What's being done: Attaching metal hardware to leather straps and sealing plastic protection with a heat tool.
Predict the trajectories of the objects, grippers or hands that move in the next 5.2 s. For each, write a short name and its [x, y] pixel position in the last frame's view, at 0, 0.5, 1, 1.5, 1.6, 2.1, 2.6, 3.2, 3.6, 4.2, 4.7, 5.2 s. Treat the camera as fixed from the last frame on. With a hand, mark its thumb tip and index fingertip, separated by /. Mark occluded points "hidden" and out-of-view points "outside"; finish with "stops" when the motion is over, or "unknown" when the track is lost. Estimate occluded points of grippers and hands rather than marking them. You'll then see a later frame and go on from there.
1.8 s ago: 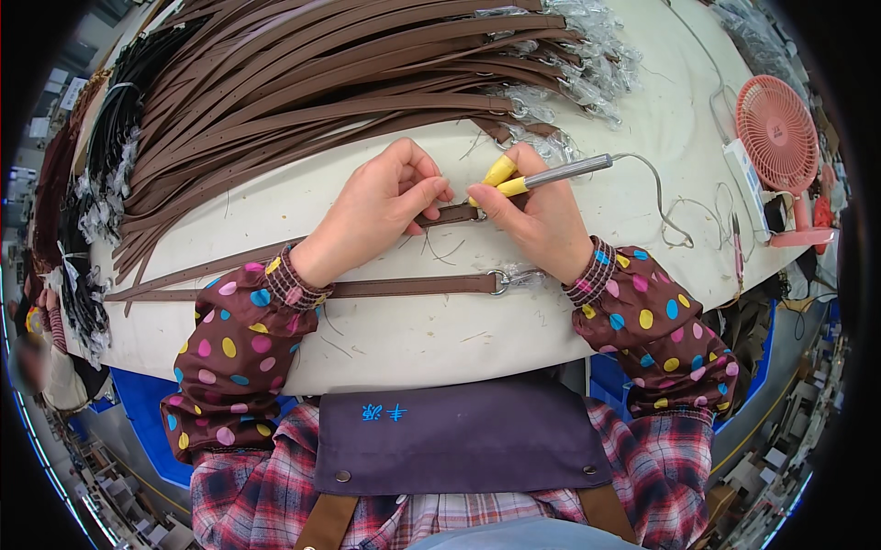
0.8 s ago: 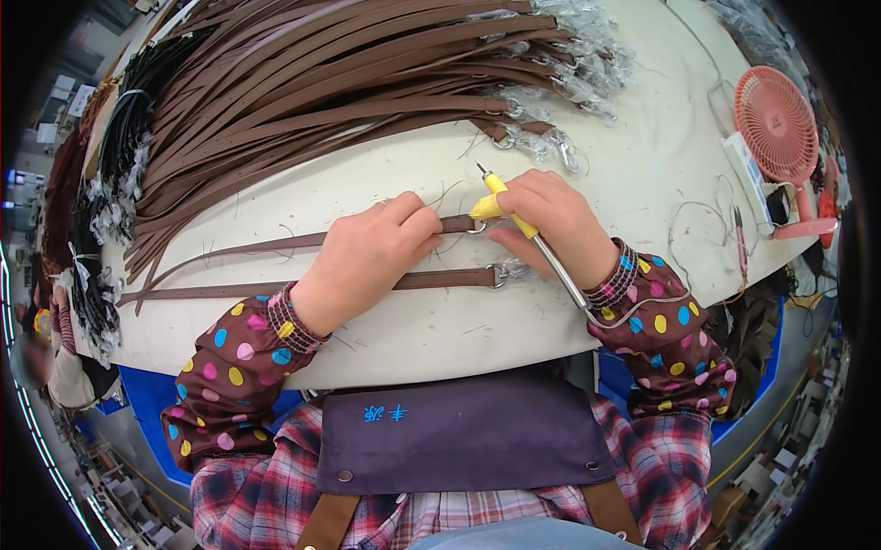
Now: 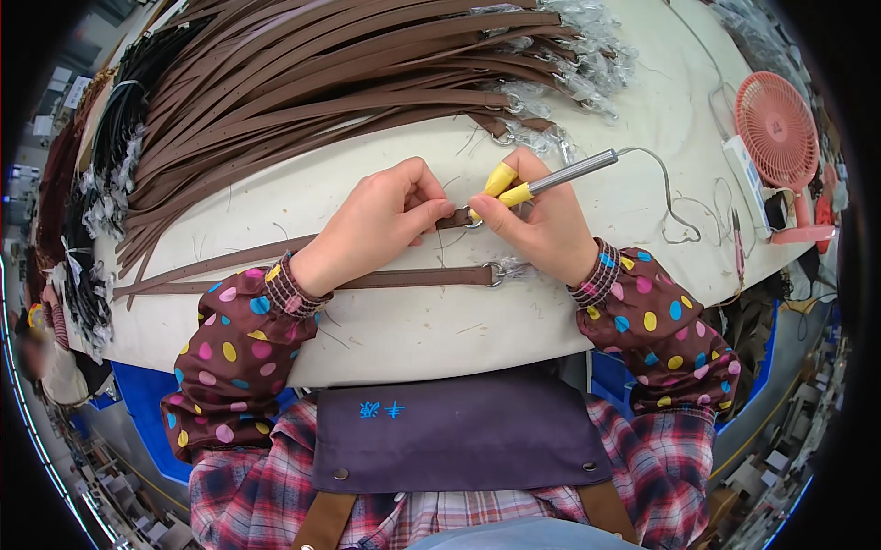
yellow and silver corded heat tool: [548, 181] [539, 185] [537, 186] [536, 186] [536, 187] [536, 180] [534, 180] [531, 221] [546, 233] [567, 161] [542, 187] [545, 200]
brown leather strap with metal clasp: [292, 246] [292, 244] [290, 245] [290, 246] [290, 246] [291, 244] [289, 244] [297, 242] [280, 260] [324, 275] stops
brown leather strap with metal clasp: hidden hidden hidden hidden hidden hidden hidden hidden hidden [354, 114] [353, 210] [347, 212]
left hand: [446, 207]/[430, 208] [448, 204]/[433, 208] [449, 204]/[434, 208] [450, 204]/[434, 208] [449, 204]/[434, 208] [444, 196]/[427, 201] [445, 197]/[428, 202] [450, 232]/[434, 211] [436, 240]/[427, 231] [390, 127]/[394, 116] [368, 204]/[367, 202] [334, 214]/[322, 220]
right hand: [471, 202]/[496, 191] [466, 207]/[495, 195] [466, 209]/[492, 196] [466, 209]/[492, 196] [467, 208]/[493, 196] [465, 199]/[494, 186] [465, 201]/[495, 186] [491, 218]/[490, 192] [510, 239]/[505, 215] [537, 147]/[541, 124] [491, 193]/[495, 153] [501, 198]/[509, 175]

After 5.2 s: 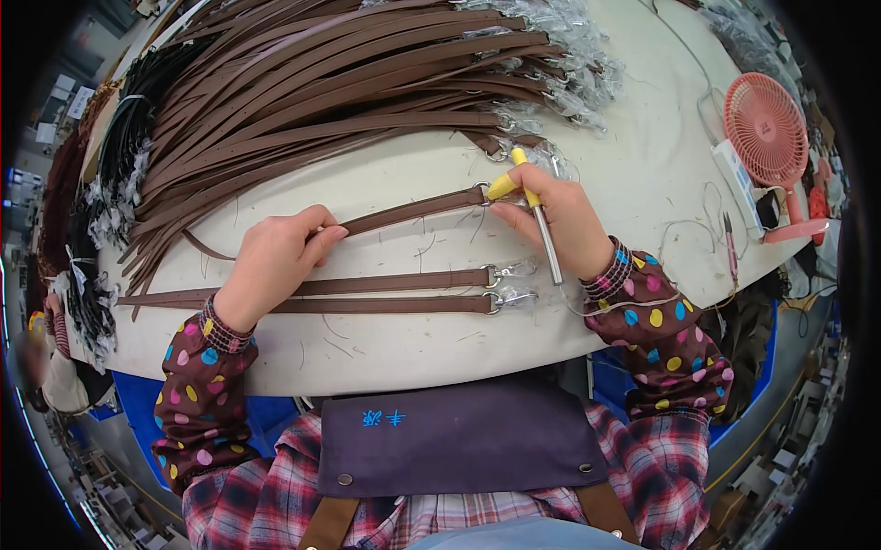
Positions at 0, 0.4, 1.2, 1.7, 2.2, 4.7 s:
yellow and silver corded heat tool: [538, 213] [531, 228] [518, 239] [527, 241] [553, 221] [532, 202]
brown leather strap with metal clasp: [351, 228] [319, 246] [315, 243] [308, 257] [294, 258] [295, 258]
left hand: [339, 230]/[326, 236] [104, 254]/[101, 249] [154, 258]/[143, 251] [453, 247]/[457, 214] [450, 228]/[437, 224] unknown
right hand: [497, 213]/[504, 190] [494, 223]/[503, 210] [490, 237]/[497, 227] [491, 249]/[495, 221] [502, 216]/[499, 187] [475, 220]/[496, 206]

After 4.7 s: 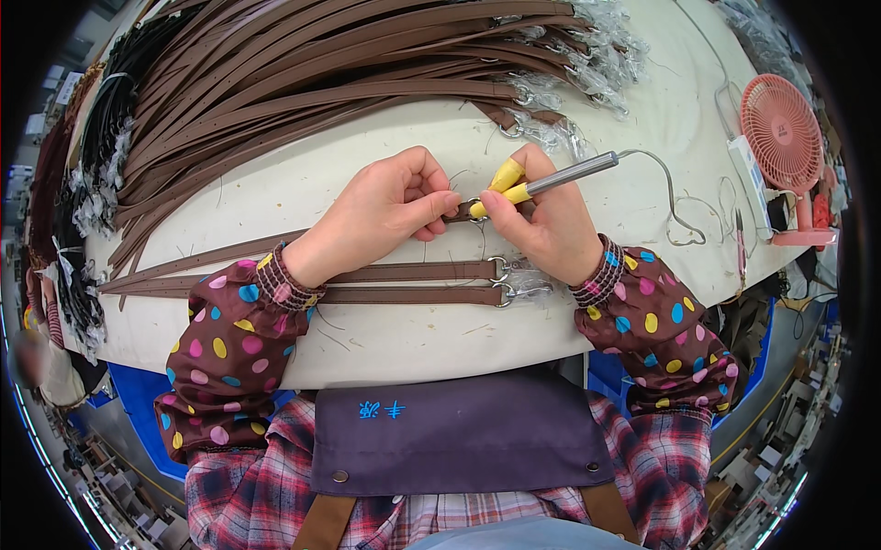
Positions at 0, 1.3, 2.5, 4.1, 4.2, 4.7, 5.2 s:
yellow and silver corded heat tool: [545, 183] [546, 179] [588, 174] [554, 183] stops
brown leather strap with metal clasp: [282, 241] [286, 240] [310, 219] [296, 230] stops
right hand: [482, 199]/[504, 185] [480, 193]/[502, 176] [534, 173]/[517, 152] [488, 196]/[512, 181] [488, 196]/[512, 181] [490, 189]/[513, 172] [487, 189]/[511, 174]

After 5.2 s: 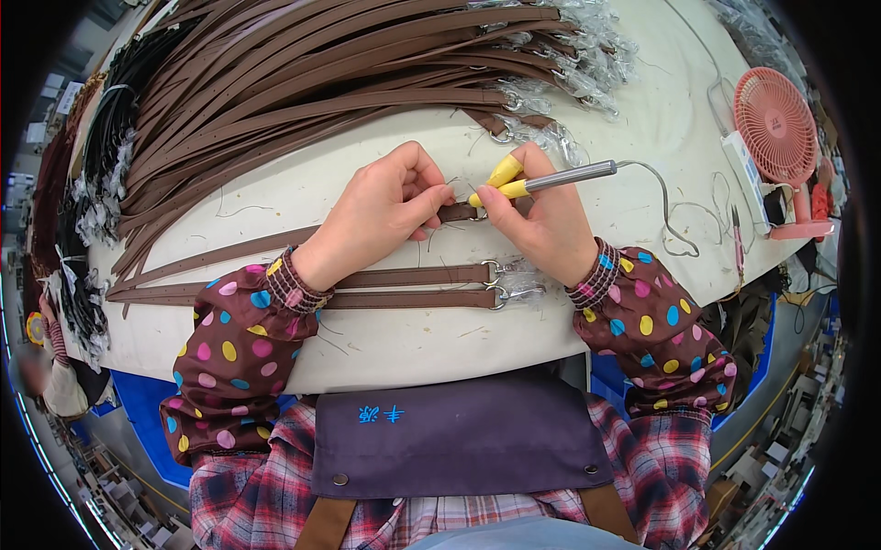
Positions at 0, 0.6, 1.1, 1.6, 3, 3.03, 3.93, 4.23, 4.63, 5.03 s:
yellow and silver corded heat tool: [542, 181] [544, 182] [529, 219] [550, 192] [545, 234] [546, 233] [537, 212] [533, 220] [526, 226] [536, 263]
brown leather strap with metal clasp: [292, 238] [291, 238] [297, 236] [303, 211] [329, 271] [329, 271] [418, 240] [417, 227] [422, 227] [291, 288]
left hand: [449, 189]/[435, 192] [449, 187]/[434, 189] [452, 221]/[439, 203] [459, 216]/[459, 185] [409, 170]/[395, 165] [403, 149]/[387, 145] [436, 254]/[451, 220] [429, 216]/[445, 224] [439, 213]/[444, 227] [410, 282]/[428, 267]
right hand: [478, 193]/[501, 178] [479, 193]/[501, 180] [493, 216]/[490, 191] [496, 191]/[497, 170] [505, 226]/[502, 212] [506, 222]/[503, 209] [491, 212]/[497, 194] [491, 229]/[495, 198] [489, 229]/[491, 199] [501, 270]/[504, 249]

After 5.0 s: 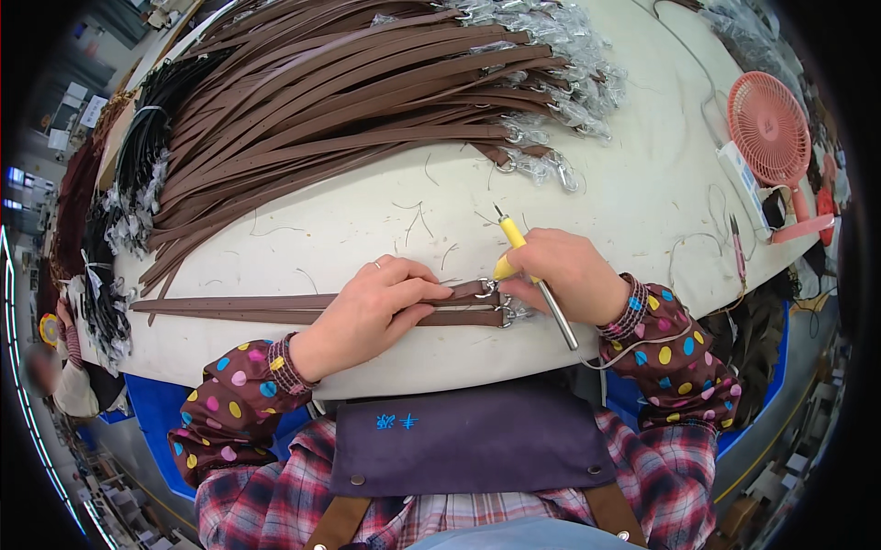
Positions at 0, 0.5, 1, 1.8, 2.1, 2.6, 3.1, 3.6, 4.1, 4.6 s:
yellow and silver corded heat tool: [538, 280] [575, 203] [573, 190] [544, 222] [535, 229] [526, 235] [522, 240] [520, 237] [535, 224] [541, 191]
brown leather strap with metal clasp: [314, 302] [349, 299] stops
brown leather strap with metal clasp: hidden hidden hidden [351, 219] [337, 228] [342, 258] [332, 234] [339, 246] [292, 270] [296, 266]
left hand: [423, 301]/[439, 287] [396, 150]/[406, 136] [393, 145]/[391, 135] [316, 217]/[301, 203] [171, 222]/[164, 213] [204, 259]/[185, 255] [110, 232]/[92, 228] [269, 239]/[264, 221] [466, 261]/[470, 239] [452, 238]/[443, 234]
right hand: [506, 289]/[508, 268] [534, 190]/[541, 174] [538, 175]/[543, 158] [506, 226]/[511, 208] [498, 228]/[503, 215] [500, 226]/[502, 217] [500, 233]/[499, 223] [494, 231]/[495, 219] [499, 213]/[502, 195] [494, 203]/[496, 206]

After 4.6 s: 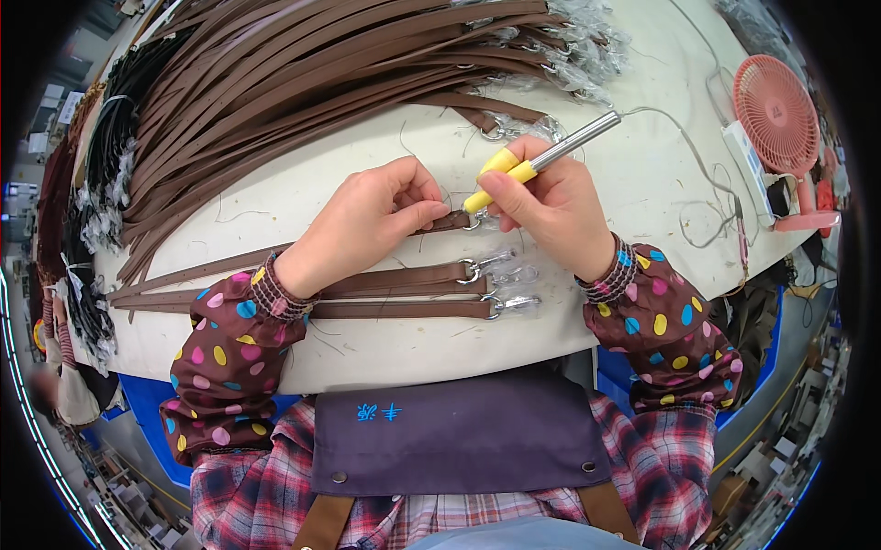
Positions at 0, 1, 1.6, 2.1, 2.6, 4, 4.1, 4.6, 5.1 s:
yellow and silver corded heat tool: [541, 162] [541, 191] [539, 192] [539, 191] [539, 190] [540, 185] [540, 184] [557, 206] [568, 156]
brown leather strap with metal clasp: [268, 253] [273, 253] [272, 252] [273, 251] [272, 253] [274, 253] [274, 253] [293, 252] [297, 247]
right hand: [487, 176]/[489, 177] [482, 210]/[505, 193] stops

